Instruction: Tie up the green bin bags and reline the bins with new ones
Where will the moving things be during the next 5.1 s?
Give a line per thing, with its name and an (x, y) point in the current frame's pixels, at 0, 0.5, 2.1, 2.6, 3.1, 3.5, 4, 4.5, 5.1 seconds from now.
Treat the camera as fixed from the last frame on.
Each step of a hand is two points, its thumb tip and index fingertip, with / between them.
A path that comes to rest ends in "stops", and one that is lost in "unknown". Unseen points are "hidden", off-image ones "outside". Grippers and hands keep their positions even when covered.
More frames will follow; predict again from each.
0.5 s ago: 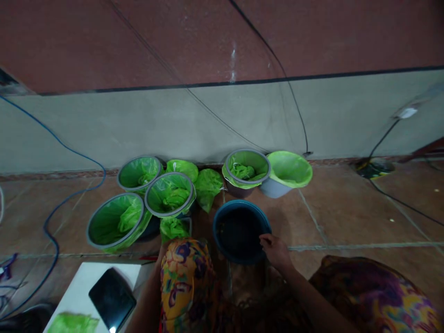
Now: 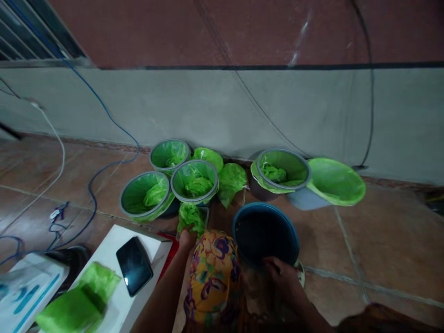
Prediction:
new green bin bag: hidden hidden (208, 189) (256, 196) (336, 207) (372, 234) (384, 269) outside (409, 271)
right hand: (268, 264)/(262, 263) (262, 249)/(259, 250) (253, 165)/(253, 166) unknown

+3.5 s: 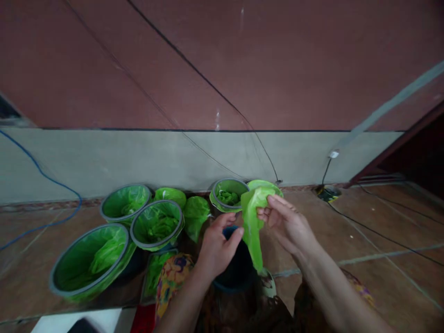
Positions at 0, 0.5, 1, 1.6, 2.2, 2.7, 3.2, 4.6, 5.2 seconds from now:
new green bin bag: (254, 220) (265, 236) (279, 202) (277, 234) (280, 255) (299, 269) (279, 269) (280, 237) (277, 239)
left hand: (238, 230)/(236, 218) (227, 225)/(229, 221) (240, 221)/(244, 215) (232, 214)/(234, 203) (238, 223)/(235, 210) (252, 229)/(263, 220) (240, 229)/(247, 219) (216, 231)/(213, 231) (213, 238)/(216, 230)
right hand: (267, 198)/(266, 202) (296, 231)/(290, 229) (266, 222)/(260, 223) (282, 226)/(268, 215) (310, 229)/(299, 228) (312, 240)/(297, 231) (292, 252)/(284, 239) (354, 222)/(344, 218) (349, 226)/(343, 222)

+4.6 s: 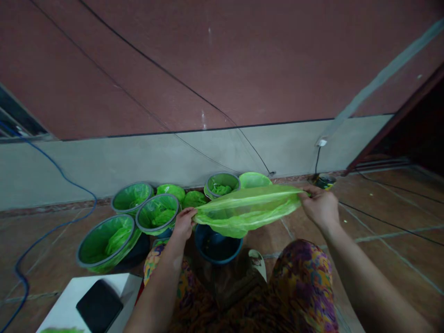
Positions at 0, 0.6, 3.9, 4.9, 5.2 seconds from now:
new green bin bag: (246, 210) (246, 213) (192, 251) (166, 309) (172, 304)
left hand: (197, 210)/(195, 211) (195, 215)/(197, 209) (168, 267)/(171, 265) (133, 304)/(131, 303) (134, 305)/(134, 303)
right hand: (302, 193)/(298, 192) (304, 199)/(303, 197) (169, 294)/(164, 298) (197, 245)/(203, 240) (203, 246)/(203, 244)

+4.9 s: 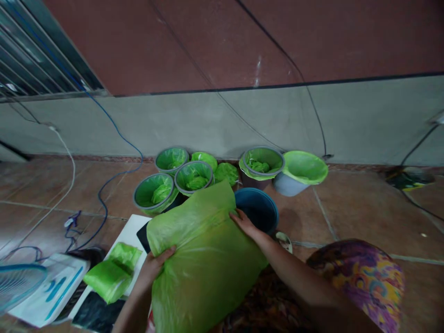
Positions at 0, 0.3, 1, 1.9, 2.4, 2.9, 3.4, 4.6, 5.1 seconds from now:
new green bin bag: (201, 259) (206, 257) (237, 217) (236, 207) (240, 202) (226, 236) (220, 238) hidden hidden
left hand: (177, 249)/(174, 246) (177, 249)/(177, 247) (185, 207)/(181, 196) (181, 196)/(183, 194) (169, 185)/(169, 189) (175, 216)/(173, 215) (184, 225)/(184, 225) unknown
right hand: (230, 215)/(235, 211) (236, 217)/(234, 215) (305, 183)/(301, 167) (310, 184)/(301, 180) (340, 163)/(333, 162) (279, 201)/(273, 199) (256, 210)/(252, 209) unknown

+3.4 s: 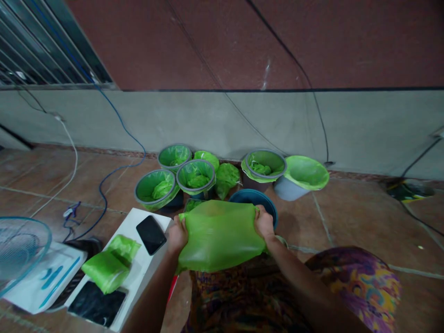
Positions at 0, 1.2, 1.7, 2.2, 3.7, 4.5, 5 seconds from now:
new green bin bag: (219, 236) hidden hidden (216, 241) (249, 208) (263, 220) (261, 219)

